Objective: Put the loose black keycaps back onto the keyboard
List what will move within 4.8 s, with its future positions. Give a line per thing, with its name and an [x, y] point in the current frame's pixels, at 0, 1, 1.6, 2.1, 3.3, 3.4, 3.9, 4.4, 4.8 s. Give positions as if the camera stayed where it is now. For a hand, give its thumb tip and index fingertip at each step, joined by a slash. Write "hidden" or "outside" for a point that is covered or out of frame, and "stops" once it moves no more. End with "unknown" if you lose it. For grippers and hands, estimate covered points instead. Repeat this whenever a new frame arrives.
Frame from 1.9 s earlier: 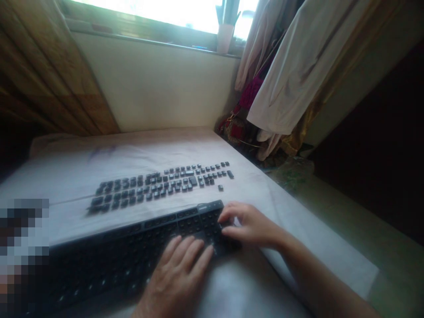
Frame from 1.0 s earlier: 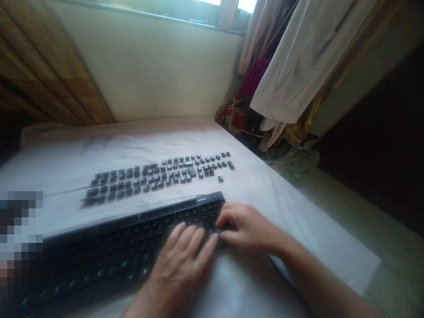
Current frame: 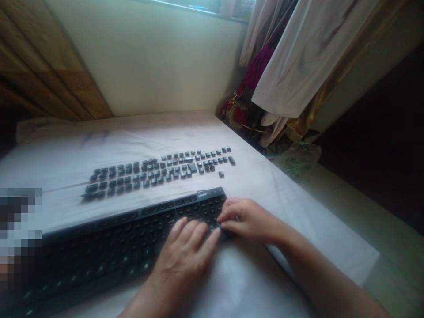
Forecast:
small black keycap: [221, 174] [221, 174] [221, 174] [221, 174] [221, 174] [221, 172] [224, 174] [227, 222] [227, 223]
right hand: [222, 225]/[218, 228] [224, 227]/[219, 227] [220, 222]/[219, 228] [221, 218]/[221, 220] [224, 176]/[221, 169] [223, 177]/[220, 171] [225, 178]/[222, 176] [231, 223]/[227, 222] [232, 225]/[227, 225]

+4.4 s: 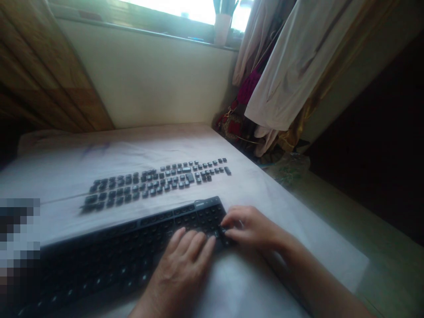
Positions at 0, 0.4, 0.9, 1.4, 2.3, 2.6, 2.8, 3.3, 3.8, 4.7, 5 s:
black keyboard: [127, 256] [127, 256] [127, 256] [127, 256] [127, 256] [127, 256] [130, 264] [140, 258] [168, 244] [176, 245] [176, 245]
left hand: [207, 256]/[215, 241] [207, 256]/[217, 241] [209, 253]/[219, 239] [212, 250]/[221, 237] [199, 255]/[206, 240] [135, 286]/[142, 252] [85, 288]/[88, 252] [55, 290]/[57, 258] [77, 294]/[85, 261] [69, 219]/[81, 208] [76, 219]/[85, 210]
right hand: [227, 232]/[223, 231] [228, 234]/[224, 233] [227, 234]/[223, 234] [225, 227]/[223, 230] [223, 225]/[222, 229] [222, 217]/[222, 217] [221, 214]/[221, 209] [222, 213]/[215, 208] [241, 202]/[233, 199] [155, 190]/[163, 187] [155, 192]/[161, 189]

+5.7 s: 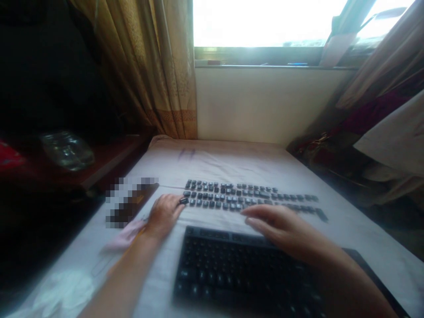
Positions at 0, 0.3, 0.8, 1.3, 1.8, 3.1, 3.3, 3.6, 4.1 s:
wide black keycap: [184, 201] [195, 205] [197, 239] [191, 257] [189, 259] [195, 252] [192, 255] [189, 261] [188, 261]
left hand: [183, 204]/[183, 198] [190, 210]/[195, 205] [190, 246]/[193, 240] [174, 254]/[178, 249] [179, 259]/[185, 256] [174, 252]/[182, 246] [174, 253]/[181, 250] [176, 255]/[182, 254] [179, 258]/[187, 256]
right hand: [246, 219]/[238, 218] [226, 224]/[216, 210] [203, 247]/[199, 245] [197, 265]/[193, 261] [198, 264]/[193, 262] [199, 259]/[196, 259] [198, 262]/[195, 261] stops

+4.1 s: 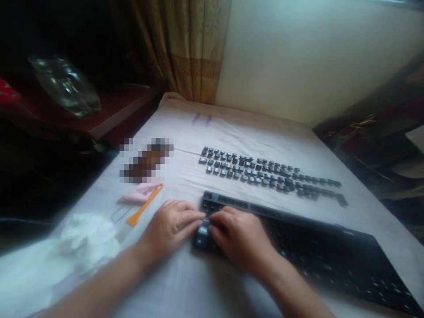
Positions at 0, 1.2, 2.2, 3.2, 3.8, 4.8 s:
small black keycap: [209, 169] [209, 169] [209, 169] [209, 169] [210, 170] [223, 229]
left hand: [199, 218]/[206, 218] [199, 219]/[205, 219] [196, 218]/[198, 220] [196, 216]/[197, 221] [196, 215]/[197, 220] [198, 224]/[207, 223]
right hand: [213, 225]/[208, 224] [214, 227]/[207, 230] [215, 226]/[209, 235] [239, 190]/[236, 194] [212, 171]/[212, 170] [227, 233]/[223, 229]

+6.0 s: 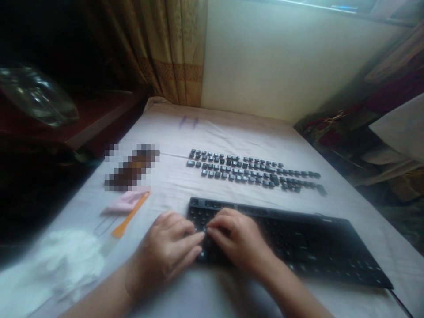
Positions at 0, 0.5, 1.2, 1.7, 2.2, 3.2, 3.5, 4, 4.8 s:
small black keycap: [204, 172] [204, 172] [204, 172] [204, 172] [205, 171] [218, 215] [216, 232] stops
left hand: [194, 243]/[204, 238] [197, 241]/[205, 238] [195, 239]/[204, 237] [189, 235]/[199, 232] [183, 222]/[191, 226] [187, 226]/[193, 230] [199, 246]/[210, 238] [203, 251]/[213, 238] [203, 249]/[213, 238]
right hand: [211, 228]/[207, 233] [211, 228]/[207, 234] [220, 218]/[218, 224] [223, 204]/[220, 209] [212, 175]/[209, 173] [221, 220]/[217, 216] [222, 237]/[218, 234] stops

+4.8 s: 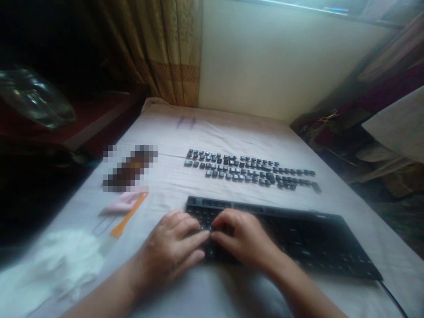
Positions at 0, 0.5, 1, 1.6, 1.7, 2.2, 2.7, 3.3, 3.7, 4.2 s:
left hand: [199, 246]/[210, 235] [201, 248]/[211, 236] [197, 243]/[206, 236] [202, 246]/[210, 236] [202, 246]/[210, 236] [204, 247]/[210, 236] [204, 245]/[211, 234] [201, 243]/[209, 236] [189, 229]/[200, 222] [182, 219]/[194, 214]
right hand: [218, 234]/[215, 234] [220, 234]/[217, 233] [217, 236]/[215, 235] [218, 235]/[215, 234] [219, 235]/[215, 233] [217, 231]/[212, 232] [215, 230]/[213, 236] [224, 221]/[217, 226] [230, 214]/[224, 219] [219, 175]/[215, 178]

